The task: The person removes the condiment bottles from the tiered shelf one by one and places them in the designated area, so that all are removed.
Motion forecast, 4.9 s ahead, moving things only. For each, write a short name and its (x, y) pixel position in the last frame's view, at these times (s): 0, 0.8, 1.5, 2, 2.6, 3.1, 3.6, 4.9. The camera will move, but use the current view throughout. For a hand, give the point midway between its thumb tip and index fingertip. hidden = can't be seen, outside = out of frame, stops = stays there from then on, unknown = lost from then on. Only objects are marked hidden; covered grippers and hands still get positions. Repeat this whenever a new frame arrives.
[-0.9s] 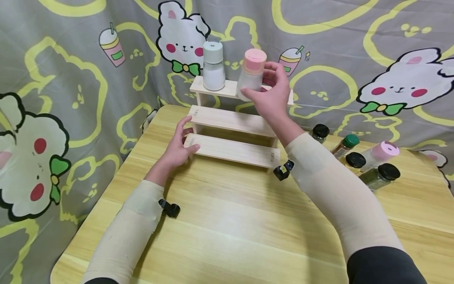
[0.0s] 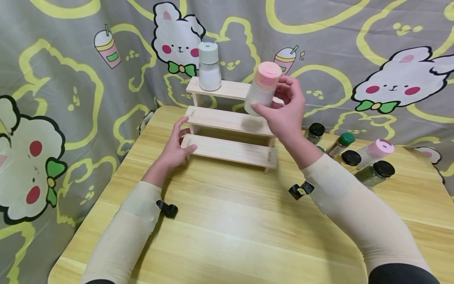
frosted shaker with peach-pink lid: (262, 89) (284, 104) (306, 117) (323, 134) (326, 153) (325, 166) (322, 173) (311, 184)
right hand: (265, 90) (286, 106) (309, 120) (328, 137) (330, 157) (329, 169) (327, 176) (315, 187)

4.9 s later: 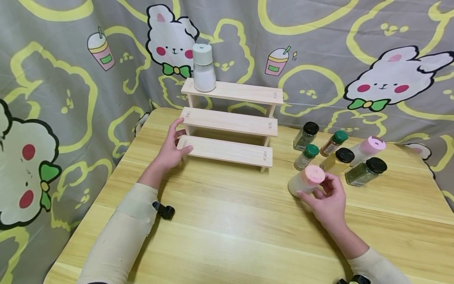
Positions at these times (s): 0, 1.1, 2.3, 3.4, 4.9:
right hand: (310, 185) (318, 183) (319, 156) (285, 116) (234, 82)

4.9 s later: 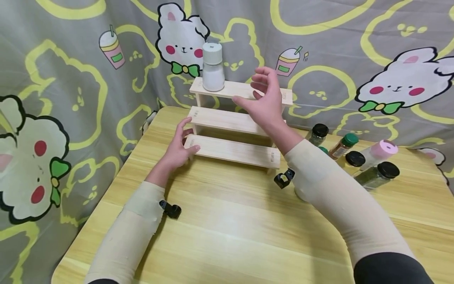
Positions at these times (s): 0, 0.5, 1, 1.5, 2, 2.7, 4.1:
white shaker with pale green lid: (213, 67) (213, 67) (213, 67) (213, 67) (212, 66) (212, 66) (219, 78)
right hand: (244, 82) (232, 77) (224, 72) (217, 69) (213, 67) (211, 64) (217, 76)

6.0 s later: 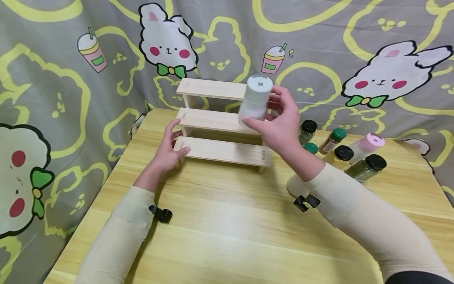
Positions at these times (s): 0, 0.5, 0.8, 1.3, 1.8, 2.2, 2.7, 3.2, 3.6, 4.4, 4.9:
white shaker with pale green lid: (255, 102) (275, 111) (287, 116) (311, 124) (330, 133) (348, 142) (361, 157) (358, 172) (352, 179) (343, 185) (343, 187)
right hand: (255, 102) (274, 110) (287, 116) (311, 125) (331, 135) (349, 143) (362, 159) (360, 175) (354, 181) (345, 187) (344, 189)

